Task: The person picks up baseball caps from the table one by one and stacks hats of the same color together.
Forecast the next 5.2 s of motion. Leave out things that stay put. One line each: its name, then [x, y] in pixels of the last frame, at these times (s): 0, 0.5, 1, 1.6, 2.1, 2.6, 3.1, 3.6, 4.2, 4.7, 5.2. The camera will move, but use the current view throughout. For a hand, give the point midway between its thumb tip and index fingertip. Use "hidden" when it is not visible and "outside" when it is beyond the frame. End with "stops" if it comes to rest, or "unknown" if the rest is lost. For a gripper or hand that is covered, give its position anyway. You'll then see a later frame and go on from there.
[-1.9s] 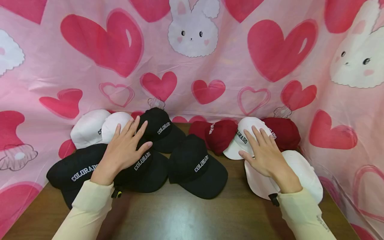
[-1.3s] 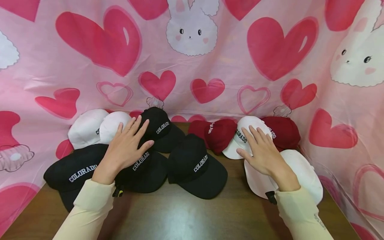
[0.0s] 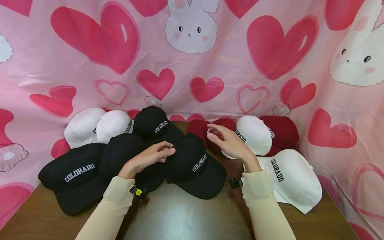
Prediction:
left hand: [173, 150] [175, 154] [176, 153] [179, 150] [181, 148] [182, 145] [183, 145] [184, 143] [182, 142] [169, 133] [133, 126]
right hand: [208, 131] [206, 135] [206, 138] [206, 140] [206, 143] [208, 149] [210, 151] [209, 149] [208, 148] [209, 141] [206, 138]

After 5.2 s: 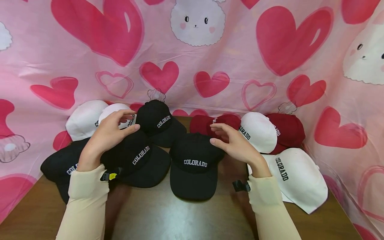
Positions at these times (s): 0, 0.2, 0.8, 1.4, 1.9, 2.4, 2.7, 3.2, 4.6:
black COLORADO baseball cap: [134, 159] [134, 159] [134, 159] [134, 157] [134, 152] [136, 149] [140, 148] [154, 154] [188, 173]
left hand: [135, 121] [124, 124] [111, 139] [108, 147] [120, 137] [124, 135] [125, 132] [137, 134] [181, 149]
right hand: [211, 135] [209, 135] [201, 139] [194, 144] [194, 144] [196, 142] [197, 140] [196, 138] [202, 152]

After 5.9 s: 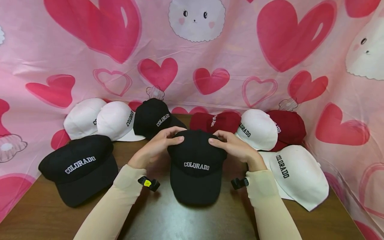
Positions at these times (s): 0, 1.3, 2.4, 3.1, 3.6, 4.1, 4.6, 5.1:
left hand: [185, 135] [182, 135] [178, 133] [152, 116] [139, 114] [138, 117] [142, 121] [145, 118]
right hand: [210, 143] [209, 142] [208, 139] [210, 133] [207, 133] [206, 134] stops

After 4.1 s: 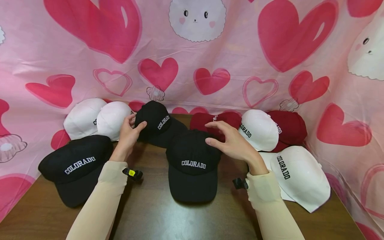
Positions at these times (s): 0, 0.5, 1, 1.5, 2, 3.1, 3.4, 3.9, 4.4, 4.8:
black COLORADO baseball cap: [160, 124] [161, 126] [161, 126] [150, 120] [143, 110] [182, 144] [185, 154] [189, 162] [190, 162] [192, 162]
left hand: [138, 117] [143, 122] [145, 118] [136, 109] [125, 99] [161, 126] [167, 136] [170, 139] [174, 136] [178, 134]
right hand: [206, 135] [205, 133] [205, 133] [206, 132] [208, 131] [210, 128] [209, 128] [208, 137] [211, 139] [211, 141]

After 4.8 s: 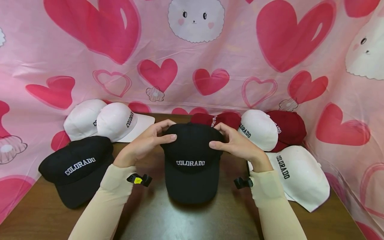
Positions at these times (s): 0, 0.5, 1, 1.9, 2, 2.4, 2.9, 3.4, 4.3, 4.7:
black COLORADO baseball cap: [191, 162] [192, 163] [192, 164] [192, 167] [193, 167] [194, 167] [193, 167] [193, 165] [192, 170] [192, 170]
left hand: [177, 134] [180, 135] [182, 137] [182, 140] [182, 141] [182, 142] [182, 141] [180, 140] [166, 137] [148, 127]
right hand: [211, 141] [211, 144] [211, 146] [213, 149] [213, 149] [214, 149] [214, 148] [214, 147] [217, 145] [215, 141]

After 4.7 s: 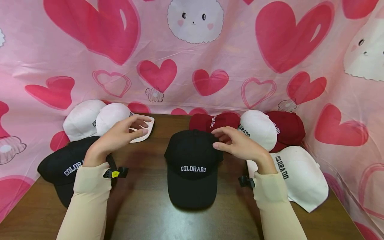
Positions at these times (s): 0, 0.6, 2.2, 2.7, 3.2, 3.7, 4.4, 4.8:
black COLORADO baseball cap: [67, 169] [67, 169] [86, 171] [91, 168] [104, 156] [118, 143] [146, 160] [165, 170]
left hand: [147, 127] [95, 121] [67, 151] [75, 146] [88, 133] [101, 123] [132, 134] [156, 142]
right hand: [214, 141] [204, 140] [180, 157] [182, 155] [184, 153] [187, 147] [189, 139] [187, 144]

